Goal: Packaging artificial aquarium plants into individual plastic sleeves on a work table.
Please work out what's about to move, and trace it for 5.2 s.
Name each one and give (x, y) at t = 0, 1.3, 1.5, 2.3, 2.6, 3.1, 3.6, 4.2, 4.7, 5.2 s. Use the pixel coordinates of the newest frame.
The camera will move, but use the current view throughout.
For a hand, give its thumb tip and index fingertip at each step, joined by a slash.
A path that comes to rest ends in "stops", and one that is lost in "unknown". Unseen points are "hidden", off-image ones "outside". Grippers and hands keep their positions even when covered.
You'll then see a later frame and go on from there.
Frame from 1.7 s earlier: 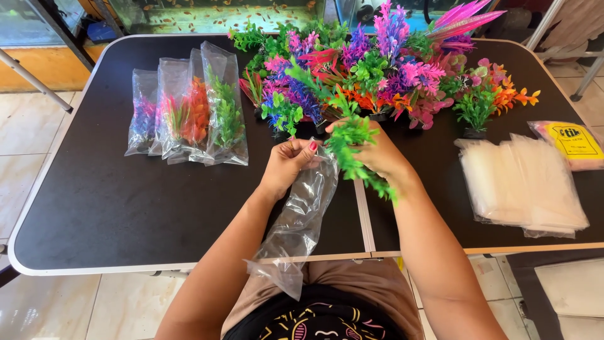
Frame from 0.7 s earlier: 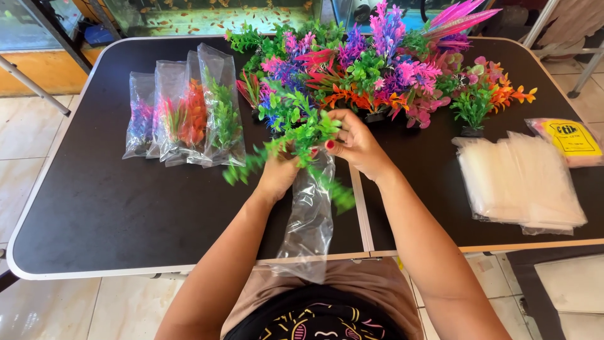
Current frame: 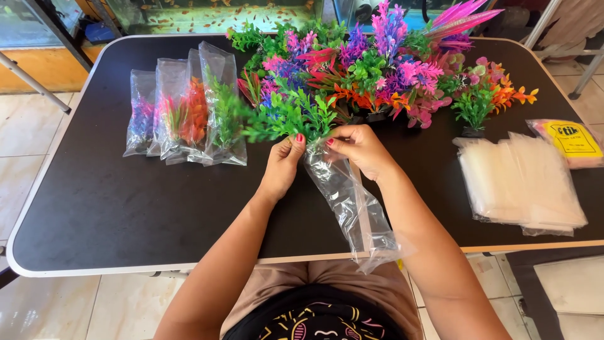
green artificial aquarium plant: (300, 119) (304, 117) (304, 116) (308, 115) (330, 106) (308, 114) (309, 119) (310, 125) (313, 129) (316, 133)
clear plastic sleeve: (349, 206) (320, 210) (301, 213) (330, 217) (360, 210) (346, 216) (298, 222) (332, 213) (327, 215) (334, 214)
left hand: (301, 136)/(305, 155) (311, 142)/(301, 142) (310, 140)/(301, 141) (308, 146)/(306, 145) (315, 143)/(321, 138) (308, 143)/(306, 143) (293, 134)/(294, 137) (316, 147)/(306, 143) (309, 142)/(303, 145) (306, 138)/(305, 144)
right hand: (322, 141)/(321, 140) (325, 132)/(325, 136) (321, 138)/(322, 119) (333, 129)/(326, 122) (340, 118)/(335, 113) (337, 123)/(333, 121) (324, 136)/(317, 124) (327, 138)/(328, 132) (321, 154)/(331, 151) (335, 134)/(331, 116)

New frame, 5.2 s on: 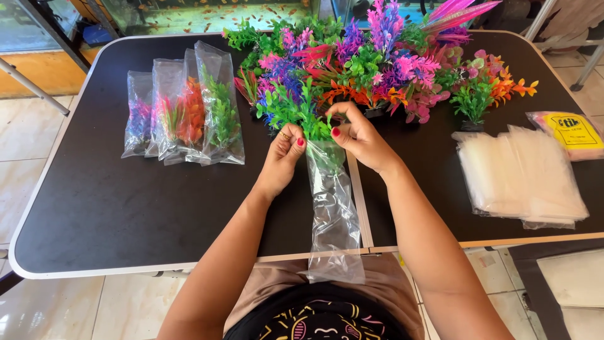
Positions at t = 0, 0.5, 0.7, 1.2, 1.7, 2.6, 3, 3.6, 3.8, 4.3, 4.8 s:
green artificial aquarium plant: (314, 130) (319, 133) (318, 134) (313, 133) (316, 135) (314, 138) (317, 143) (325, 154) (328, 158) (328, 162) (331, 164)
clear plastic sleeve: (333, 212) (327, 216) (334, 215) (317, 210) (310, 209) (332, 207) (334, 199) (341, 199) stops
left hand: (304, 136)/(303, 142) (315, 146)/(306, 139) (320, 154)/(309, 144) (306, 139)/(299, 136) (307, 139)/(301, 132) (307, 139)/(303, 148) (313, 142)/(307, 146) (314, 143)/(308, 144) (316, 145)/(309, 148) (310, 140)/(308, 141) (323, 152)/(314, 146)
right hand: (333, 131)/(328, 113) (335, 134)/(342, 145) (337, 136)/(335, 143) (324, 150)/(323, 144) (322, 150)/(328, 148) (321, 137)/(326, 146) (324, 130)/(327, 140) (324, 124)/(325, 135) (329, 121)/(328, 132) (331, 121)/(331, 132) (327, 128)/(329, 130)

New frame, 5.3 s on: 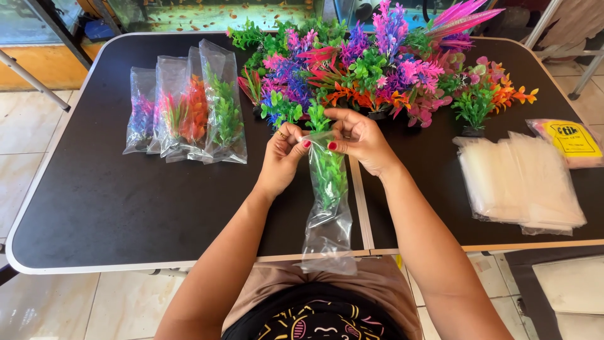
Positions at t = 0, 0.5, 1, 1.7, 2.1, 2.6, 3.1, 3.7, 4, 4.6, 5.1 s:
green artificial aquarium plant: (327, 168) (330, 176) (328, 185) (332, 201) (334, 207) (337, 211) (331, 208) (333, 208) (338, 203) (333, 169) (339, 167)
clear plastic sleeve: (328, 203) (331, 209) (325, 212) (334, 218) (336, 222) (340, 224) (333, 214) (333, 211) (337, 206) (332, 164) (338, 161)
left hand: (309, 139)/(301, 141) (312, 142)/(305, 142) (309, 138)/(302, 139) (309, 137)/(308, 137) (317, 143)/(317, 141) (317, 141)/(318, 152) (307, 132)/(311, 137) (293, 125)/(294, 132) (292, 124)/(286, 116) (303, 137)/(315, 142) (344, 194)/(345, 182)
right hand: (324, 145)/(325, 114) (322, 139)/(326, 140) (323, 137)/(328, 147) (328, 125)/(329, 129) (324, 129)/(325, 131) (323, 128)/(324, 131) (324, 132)/(314, 130) (308, 175)/(306, 168) (314, 175)/(309, 164) (325, 134)/(329, 124) (372, 100)/(367, 97)

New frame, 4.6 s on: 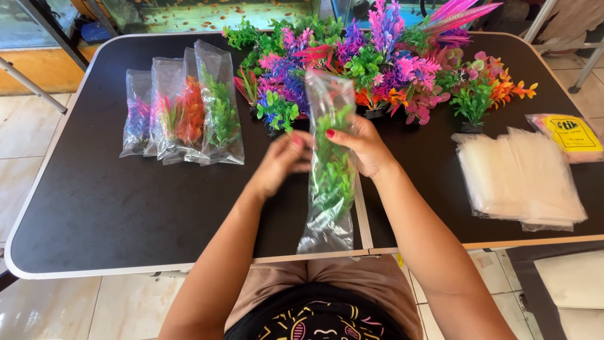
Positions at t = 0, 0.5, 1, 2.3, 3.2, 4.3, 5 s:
green artificial aquarium plant: (331, 168) (337, 166) (328, 170) (336, 138) (338, 128) (343, 136) (344, 130)
clear plastic sleeve: (330, 162) (336, 160) (328, 166) (335, 141) (345, 113) (351, 115) (351, 113)
left hand: (300, 136)/(313, 141) (343, 193)/(344, 181) (332, 192)/(329, 183) (330, 194)/(326, 183) (334, 189)/(335, 179) (331, 196)/(333, 182) (334, 196)/(333, 181)
right hand: (323, 133)/(327, 122) (369, 98)/(365, 95) (370, 97)/(374, 97) (404, 84)/(420, 78) (351, 104)/(351, 104) (374, 94)/(374, 102) (330, 132)/(336, 116)

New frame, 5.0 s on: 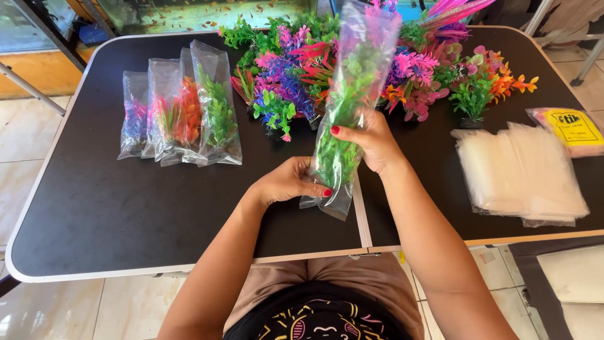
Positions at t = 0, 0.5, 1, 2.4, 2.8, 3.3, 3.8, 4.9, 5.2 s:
green artificial aquarium plant: (344, 127) (346, 139) (347, 146) (349, 162) (345, 172) (341, 168) (341, 174) (336, 120) (338, 132)
clear plastic sleeve: (351, 110) (357, 118) (357, 123) (362, 146) (359, 161) (357, 157) (356, 161) (343, 98) (347, 109)
left hand: (335, 194)/(334, 179) (335, 167)/(336, 165) (334, 181)/(330, 174) (322, 185)/(324, 177) (321, 201)/(324, 189) (314, 196)/(316, 183) (315, 204)/(317, 188) (327, 178)/(324, 160) (329, 189)/(327, 173)
right hand: (330, 130)/(336, 114) (333, 118)/(343, 104) (344, 101)/(349, 97) (437, 75)/(426, 81) (423, 78)/(420, 88) (434, 79)/(434, 83) (428, 76)/(419, 87) (323, 131)/(324, 115) (343, 113)/(348, 108)

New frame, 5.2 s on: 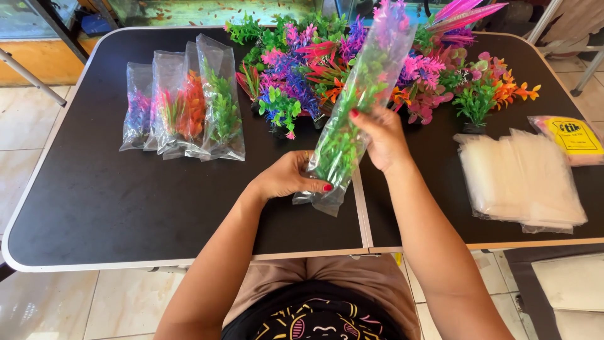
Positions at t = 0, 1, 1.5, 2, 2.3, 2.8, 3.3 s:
green artificial aquarium plant: (345, 132) (342, 163) (329, 131) (200, 82) (193, 100) (190, 95) (194, 91)
clear plastic sleeve: (355, 110) (355, 147) (343, 110) (198, 64) (190, 90) (188, 88) (192, 84)
left hand: (334, 189)/(332, 173) (311, 202)/(315, 188) (305, 179)/(311, 159) (206, 107)/(197, 101) (178, 117)/(169, 117) (221, 109)/(197, 90) (221, 114)/(200, 91)
right hand: (350, 113)/(355, 109) (437, 77)/(423, 87) (443, 79)/(432, 88) (369, 98)/(365, 106) (354, 107)/(352, 117) (343, 119)/(341, 124) (332, 132)/(337, 140)

